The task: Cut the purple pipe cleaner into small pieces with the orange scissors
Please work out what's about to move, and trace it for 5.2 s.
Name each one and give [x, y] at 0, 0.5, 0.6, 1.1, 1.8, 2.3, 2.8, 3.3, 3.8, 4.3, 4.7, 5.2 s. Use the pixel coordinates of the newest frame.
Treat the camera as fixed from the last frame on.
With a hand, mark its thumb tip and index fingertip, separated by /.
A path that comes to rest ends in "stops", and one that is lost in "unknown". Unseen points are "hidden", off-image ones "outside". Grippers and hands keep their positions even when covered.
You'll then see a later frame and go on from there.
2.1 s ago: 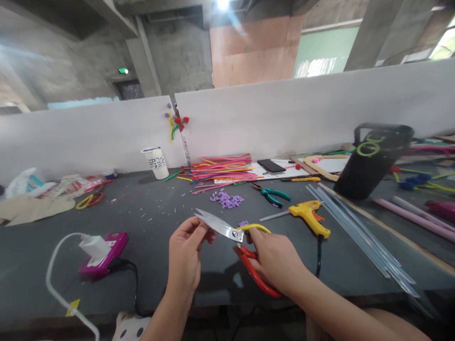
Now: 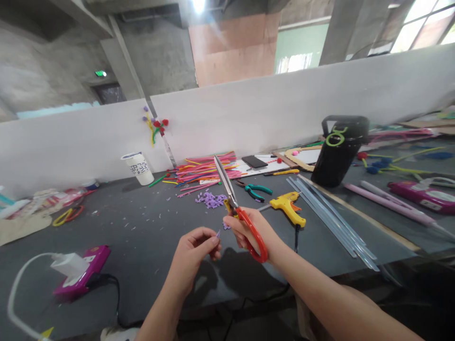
orange and yellow handled scissors: [234, 205] [252, 191] [251, 190] [247, 193] [240, 196] [222, 212] [216, 218] [217, 219] [216, 219] [213, 229] [214, 235] [214, 236]
small purple pipe cleaner piece: [218, 234] [225, 223] hidden hidden hidden hidden hidden hidden hidden hidden hidden hidden
small purple pipe cleaner piece: hidden hidden hidden hidden hidden [212, 232] hidden hidden hidden [183, 221] [177, 224] [173, 222]
left hand: [219, 238]/[218, 241] [221, 224]/[225, 228] [221, 223]/[226, 226] [206, 209]/[210, 209] [205, 198]/[204, 196] [215, 234]/[212, 226] [207, 240]/[209, 239] [211, 245]/[214, 244] [209, 244]/[214, 244] [185, 224]/[186, 226] [178, 227]/[178, 226] [177, 226]/[178, 225]
right hand: [224, 218]/[232, 225] [240, 201]/[248, 208] [239, 202]/[249, 209] [237, 204]/[244, 211] [231, 209]/[237, 214] [210, 227]/[216, 233] [208, 237]/[213, 238] [211, 236]/[216, 238] [213, 238]/[216, 239] [216, 248]/[218, 241] [215, 249]/[224, 243] [218, 251]/[225, 244]

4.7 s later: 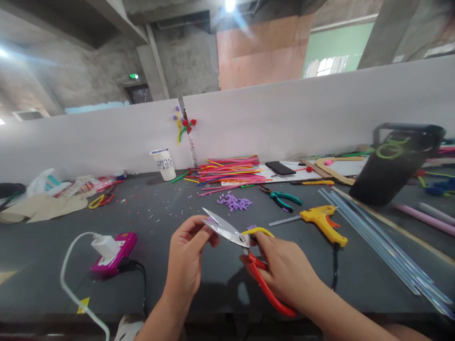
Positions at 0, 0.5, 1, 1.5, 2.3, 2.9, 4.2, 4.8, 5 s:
orange and yellow handled scissors: [243, 240] [243, 240] [242, 241] [240, 240] [253, 226] [246, 228] [243, 238] stops
small purple pipe cleaner piece: [211, 223] [208, 219] [206, 219] [207, 221] [242, 246] hidden [208, 220] [206, 221] [211, 223]
left hand: [212, 225]/[213, 224] [212, 225]/[213, 224] [211, 224]/[213, 224] [209, 223]/[210, 223] [246, 253]/[245, 256] [244, 252]/[248, 252] [212, 222]/[213, 227] stops
right hand: [245, 255]/[253, 249] [247, 257]/[254, 251] [244, 258]/[253, 252] [241, 257]/[254, 254] [243, 243]/[246, 245] [246, 248]/[251, 248] [244, 255]/[256, 250] stops

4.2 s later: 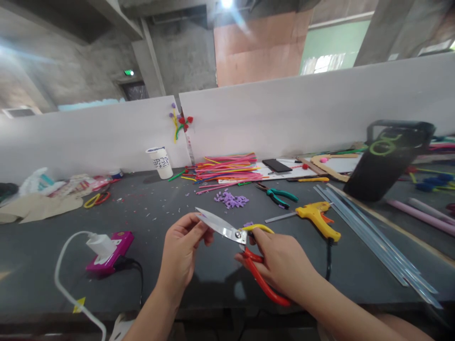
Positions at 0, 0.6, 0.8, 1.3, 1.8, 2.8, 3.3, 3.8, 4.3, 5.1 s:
orange and yellow handled scissors: [239, 235] [237, 236] [237, 233] [253, 216] [249, 221] [239, 235] [238, 235] [238, 233] [253, 217] [248, 226]
small purple pipe cleaner piece: [203, 217] [202, 218] [207, 220] [242, 244] [229, 236] [205, 219] [203, 220] [205, 219] [240, 240] [229, 232]
left hand: [208, 220]/[209, 224] [206, 220]/[206, 224] [209, 220]/[208, 224] [245, 251]/[243, 255] [242, 245]/[244, 246] [210, 222]/[211, 222] [209, 221]/[211, 226] [207, 221]/[207, 223] [240, 243]/[239, 247] [231, 233]/[230, 234]
right hand: [240, 251]/[252, 246] [238, 252]/[254, 251] [238, 251]/[253, 251] [242, 240]/[242, 243] [246, 241]/[247, 242] [240, 254]/[251, 246] [239, 252]/[252, 248] [239, 250]/[255, 250] [243, 237]/[244, 241] [240, 244]/[250, 240]

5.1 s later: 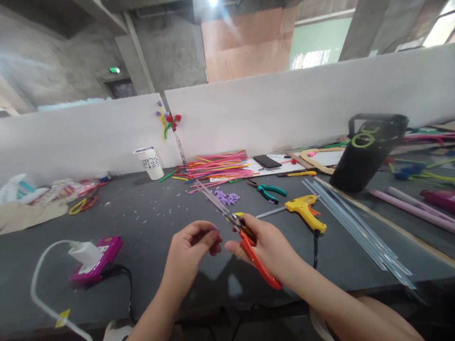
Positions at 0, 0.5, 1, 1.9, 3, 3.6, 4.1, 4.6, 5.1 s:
orange and yellow handled scissors: [237, 224] [232, 233] [232, 233] [239, 232] hidden [249, 205] [244, 215] [242, 216] [239, 228]
small purple pipe cleaner piece: [217, 231] [198, 223] [197, 221] [203, 224] hidden [231, 234] [232, 241] [232, 243] [209, 220]
left hand: [218, 232]/[218, 234] [200, 225]/[201, 224] [200, 224]/[202, 225] [205, 225]/[205, 227] [231, 236]/[227, 257] [231, 239]/[231, 247] [233, 243]/[234, 247] [233, 245]/[235, 248] [210, 225]/[210, 226]
right hand: [229, 243]/[238, 238] [230, 251]/[243, 242] [231, 250]/[246, 243] [230, 244]/[245, 249] unknown

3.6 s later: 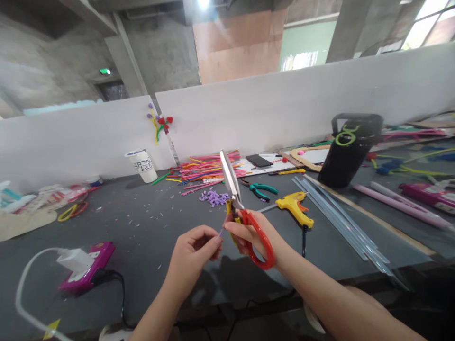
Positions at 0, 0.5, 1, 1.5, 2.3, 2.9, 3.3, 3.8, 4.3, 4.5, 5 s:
orange and yellow handled scissors: [237, 205] [233, 214] [231, 215] [229, 227] [221, 235] [221, 234] [221, 234] [220, 234] [233, 216] [234, 214] [235, 213]
small purple pipe cleaner piece: [221, 233] [222, 240] [222, 242] [199, 221] [187, 221] [186, 220] [185, 220] [185, 221] [208, 226] [222, 236] [225, 237]
left hand: [221, 238]/[221, 246] [223, 242]/[224, 246] [223, 244]/[225, 247] [200, 225]/[200, 226] [191, 222]/[193, 225] [191, 222]/[192, 226] [189, 221]/[191, 225] [189, 222]/[190, 226] [208, 232]/[209, 234] [219, 241]/[221, 246] [226, 238]/[227, 244]
right hand: [224, 226]/[226, 229] [223, 234]/[226, 235] [219, 239]/[223, 240] [220, 246]/[231, 239] [217, 252]/[230, 245] [218, 252]/[231, 246] [217, 253]/[232, 247] [216, 254]/[231, 248] [224, 236]/[229, 242] [224, 237]/[228, 237] [226, 236]/[229, 237]

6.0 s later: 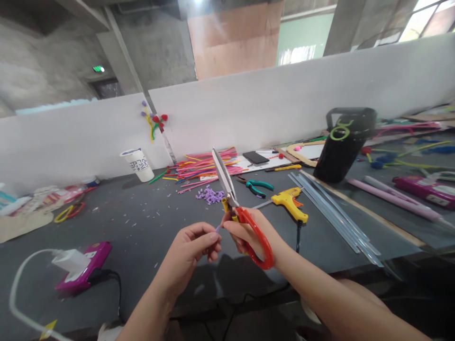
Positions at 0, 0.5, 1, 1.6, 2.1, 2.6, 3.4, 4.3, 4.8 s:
orange and yellow handled scissors: [233, 203] [235, 211] [237, 208] [225, 217] [223, 223] [224, 222] [223, 223] [228, 221] [241, 199]
small purple pipe cleaner piece: [218, 229] [224, 232] [224, 228] [200, 218] [190, 220] [190, 219] [189, 217] [190, 215] hidden
left hand: [219, 234]/[219, 241] [226, 236]/[226, 242] [225, 236]/[224, 240] [205, 224]/[204, 233] [195, 222]/[195, 227] [193, 220]/[192, 228] [193, 220]/[192, 225] [192, 219]/[193, 221] [217, 220]/[221, 224]
right hand: [224, 224]/[225, 227] [228, 232]/[229, 232] [232, 230]/[231, 228] [227, 234]/[235, 224] [227, 235]/[236, 225] [226, 235]/[236, 226] [226, 238]/[237, 228] [223, 233]/[237, 236] [234, 206]/[249, 216]

